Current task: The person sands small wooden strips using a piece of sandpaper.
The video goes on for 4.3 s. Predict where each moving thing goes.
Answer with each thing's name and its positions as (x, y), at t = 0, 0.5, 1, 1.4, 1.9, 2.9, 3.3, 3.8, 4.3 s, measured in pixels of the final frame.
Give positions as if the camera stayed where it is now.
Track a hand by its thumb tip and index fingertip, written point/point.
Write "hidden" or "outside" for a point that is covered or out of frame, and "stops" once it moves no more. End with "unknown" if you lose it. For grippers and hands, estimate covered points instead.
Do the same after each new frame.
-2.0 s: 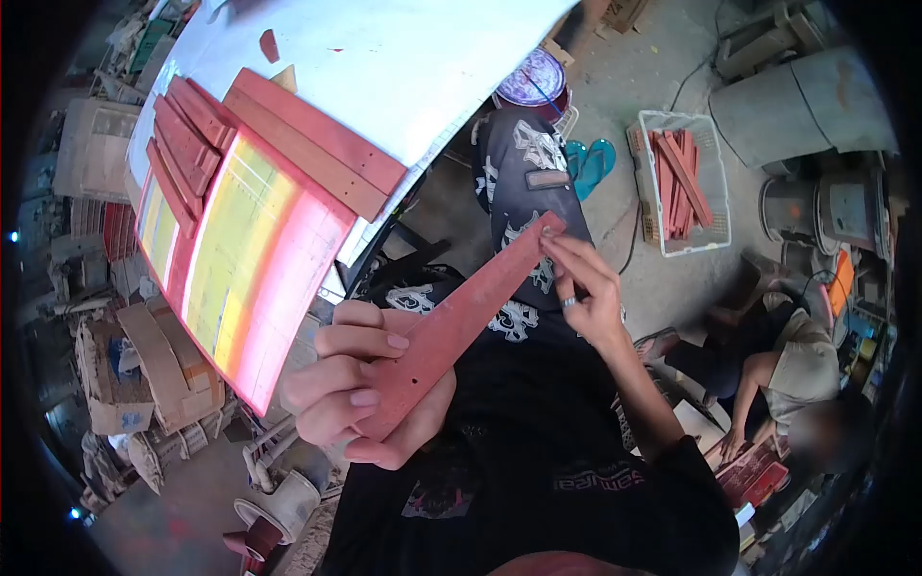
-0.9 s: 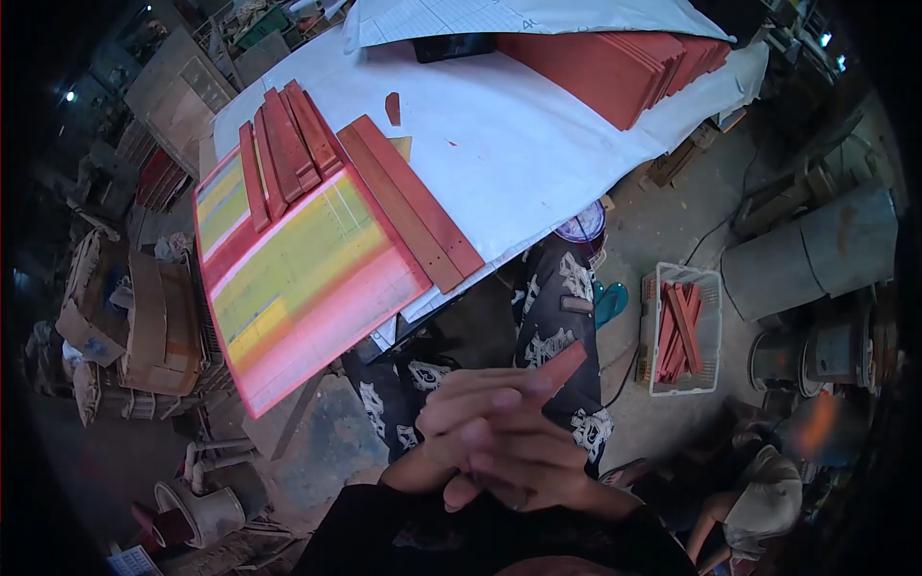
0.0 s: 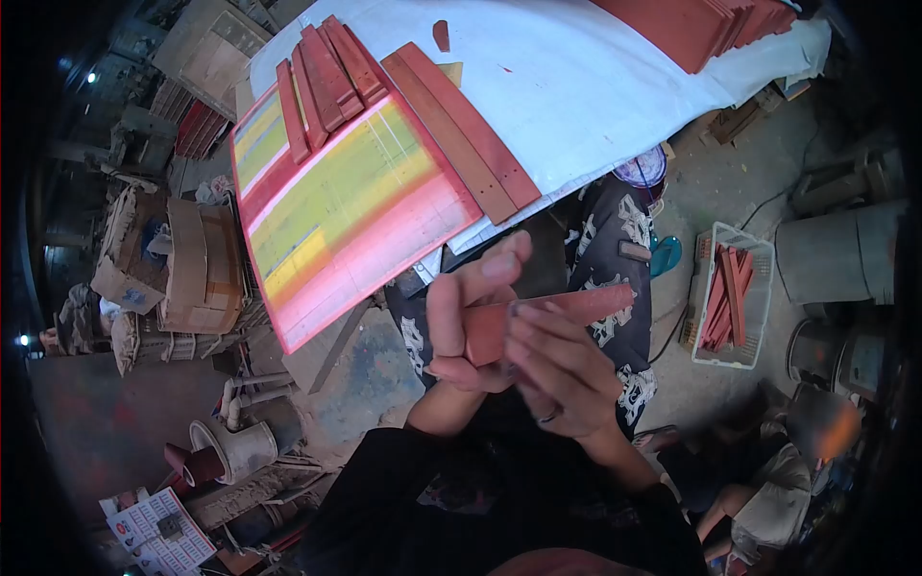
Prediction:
long red wooden strip: (545, 314) (576, 314) (544, 339) (585, 340) (621, 343) (606, 319) (608, 312) (615, 307) (618, 311)
folded piece of sandpaper: (516, 314) (502, 338) (537, 324) (582, 318) (632, 295) (638, 296) (643, 294) (648, 295) (651, 298)
left hand: (423, 395)/(416, 286) (483, 407)/(391, 285) (483, 410)/(386, 349) (463, 435)/(370, 378) (493, 453)/(451, 389) (449, 386)/(462, 284) (462, 330)/(463, 241) (487, 317)/(473, 230) (472, 351)/(494, 229)
right hand: (510, 371)/(511, 343) (507, 385)/(507, 344) (537, 358)/(537, 318) (578, 351)/(588, 317) (633, 330)/(636, 294) (634, 337)/(640, 300) (637, 328)/(648, 293) (633, 321)/(644, 297) (643, 317)/(651, 296)

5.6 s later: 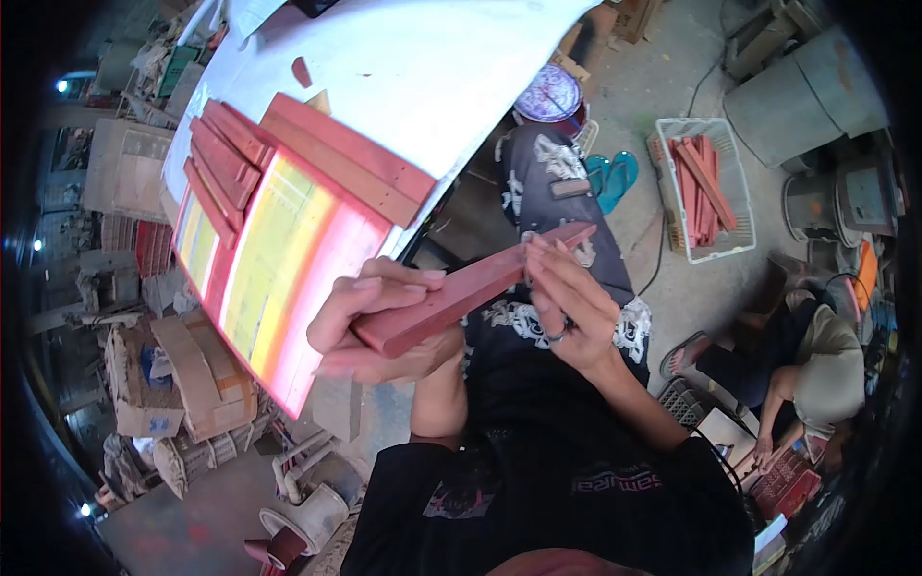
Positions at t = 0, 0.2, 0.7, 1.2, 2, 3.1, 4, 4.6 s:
long red wooden strip: (473, 287) (439, 300) (437, 294) (409, 311) (481, 268) (490, 260) (473, 259) (347, 367)
folded piece of sandpaper: (530, 256) (469, 297) (399, 339) (424, 324) (562, 229) (592, 212) (553, 216) (413, 352)
left hand: (331, 391)/(355, 282) (333, 362)/(329, 291) (314, 344)/(307, 297) (315, 341)/(297, 297) (303, 325)/(293, 282) (321, 310)/(327, 291) (346, 310)/(336, 251) (289, 402)/(343, 309)
right hand: (536, 290)/(527, 263) (489, 329)/(470, 299) (426, 360)/(391, 346) (441, 348)/(419, 317) (568, 258)/(566, 232) (593, 235)/(592, 209) (556, 251)/(554, 219) (424, 384)/(400, 359)

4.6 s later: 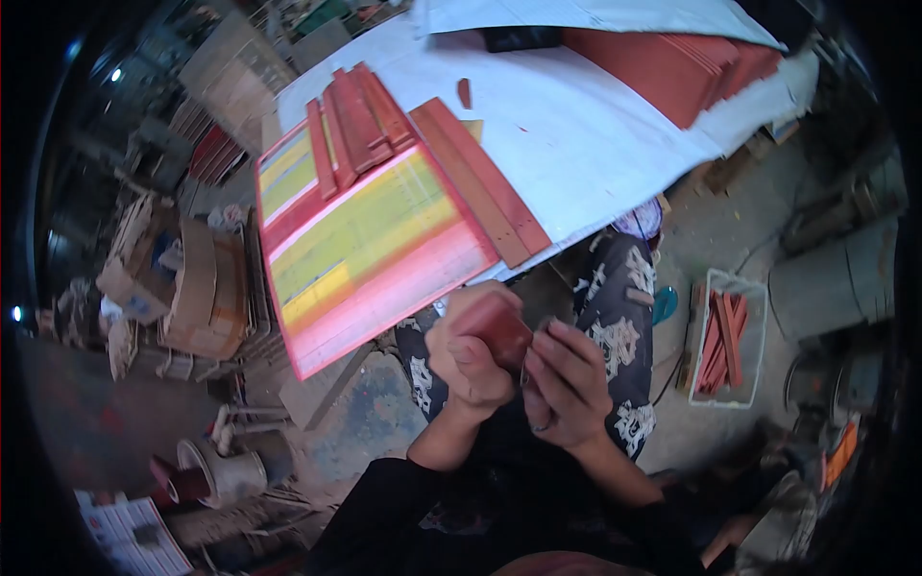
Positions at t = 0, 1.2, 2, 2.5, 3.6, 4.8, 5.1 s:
long red wooden strip: (504, 337) (551, 338) (545, 324) (538, 319) (520, 328) (504, 324) (513, 330)
folded piece of sandpaper: (536, 353) (562, 349) (558, 331) (546, 315) (519, 305) (506, 313) (512, 293)
left hand: (453, 340)/(504, 296) (530, 365)/(561, 303) (510, 338)/(552, 288) (508, 337)/(551, 286) (491, 341)/(531, 287) (473, 328)/(514, 281) (512, 347)/(523, 288)
right hand: (528, 382)/(525, 354) (557, 389)/(558, 347) (546, 357)/(549, 327) (547, 355)/(536, 328) (529, 340)/(519, 326) (514, 338)/(508, 321) (534, 334)/(516, 313)

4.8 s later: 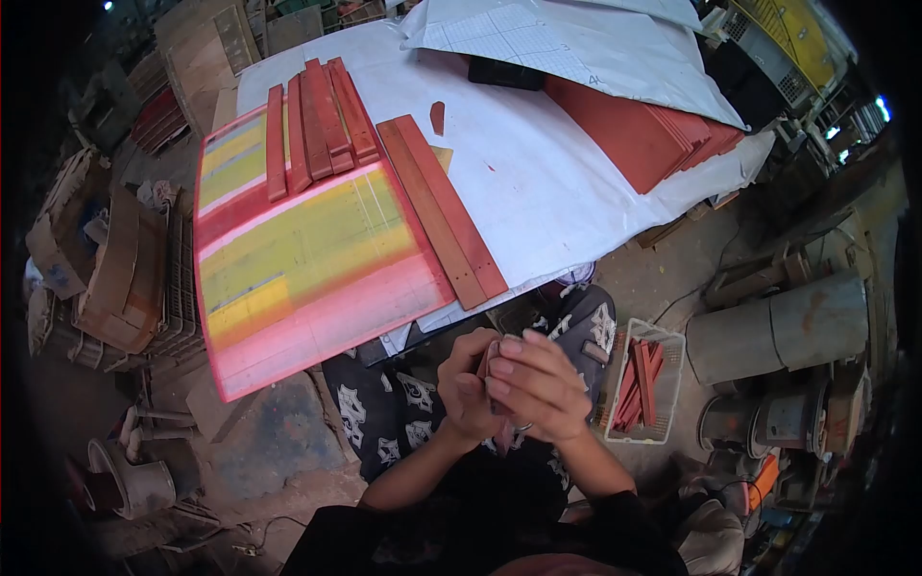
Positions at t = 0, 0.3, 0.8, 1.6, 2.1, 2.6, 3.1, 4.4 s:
long red wooden strip: (490, 377) (499, 384) (499, 388) (510, 389) (512, 391) (515, 414) (511, 420) (513, 407)
folded piece of sandpaper: (494, 367) (506, 349) (501, 354) (505, 345) (506, 345) (578, 314) (605, 378) (518, 425)
left hand: (464, 382)/(495, 332) (502, 402)/(507, 342) (503, 403)/(506, 344) (502, 396)/(510, 337) (505, 395)/(515, 340) (521, 435)/(533, 383) (539, 477)/(535, 435) (508, 431)/(514, 364)
right hand: (500, 392)/(497, 375) (525, 391)/(510, 370) (530, 399)/(511, 369) (540, 381)/(519, 356) (542, 386)/(520, 358) (589, 340)/(582, 314) (621, 402)/(604, 368) (504, 447)/(502, 426)

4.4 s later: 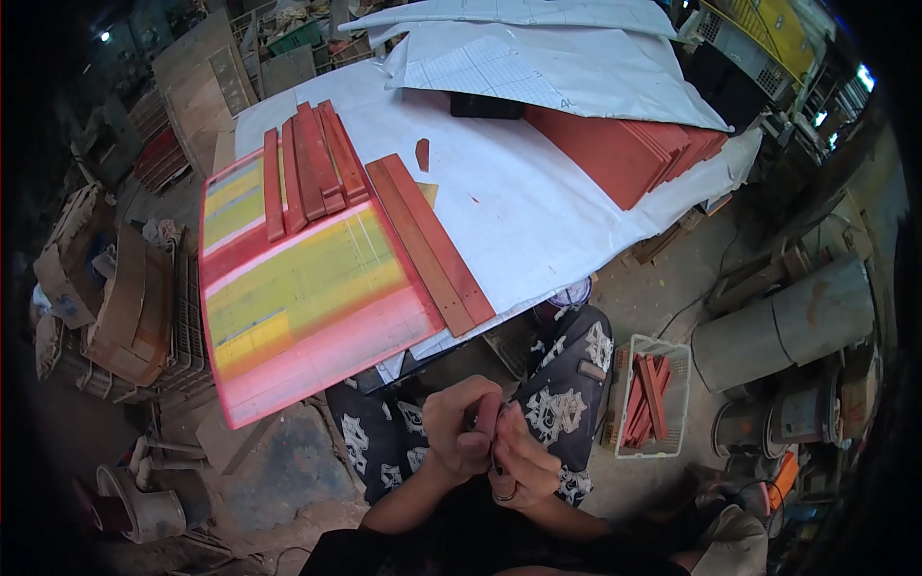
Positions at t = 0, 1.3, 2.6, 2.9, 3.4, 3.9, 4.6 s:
long red wooden strip: (487, 420) (482, 418) (510, 398) (502, 416) (490, 427) (485, 424) (486, 407)
folded piece of sandpaper: (498, 439) (658, 366) (601, 348) (500, 373) stops
left hand: (480, 442)/(489, 382) (422, 400)/(482, 366) (481, 384)/(510, 341) (475, 387)/(487, 336) (461, 400)/(490, 349) (452, 400)/(486, 356) (448, 400)/(480, 363)
right hand: (486, 461)/(483, 440) (662, 423)/(687, 343) (615, 371)/(597, 324) (527, 399)/(518, 367) (519, 404)/(502, 377) (512, 408)/(500, 393) (494, 400)/(489, 381)

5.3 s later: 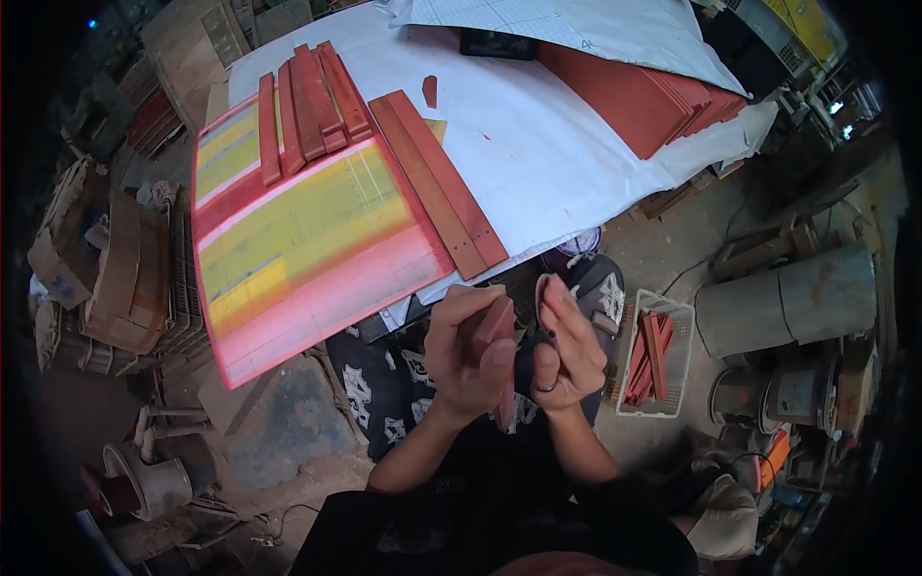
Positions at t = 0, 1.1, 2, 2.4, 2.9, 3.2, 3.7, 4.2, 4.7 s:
long red wooden strip: (497, 346) (492, 382) (552, 348) (550, 357) (533, 354) (534, 358) (519, 369) (529, 399) (529, 369)
folded piece of sandpaper: (543, 307) (507, 370) (586, 347) (564, 364) (542, 376) (539, 378) (524, 391) (524, 423) (562, 360)
left hand: (500, 341)/(492, 293) (549, 359)/(506, 345) (570, 371)/(560, 310) (549, 386)/(540, 321) (535, 379)/(521, 319) (529, 380)/(526, 319) (513, 392)/(513, 329) (466, 458)/(486, 361) (491, 392)/(495, 323)
right hand: (549, 338)/(546, 301) (573, 390)/(535, 365) (598, 381)/(592, 350) (561, 417)/(547, 362) (538, 433)/(529, 371) (529, 431)/(522, 381) (518, 430)/(509, 390) (537, 449)/(523, 422) (574, 373)/(574, 333)

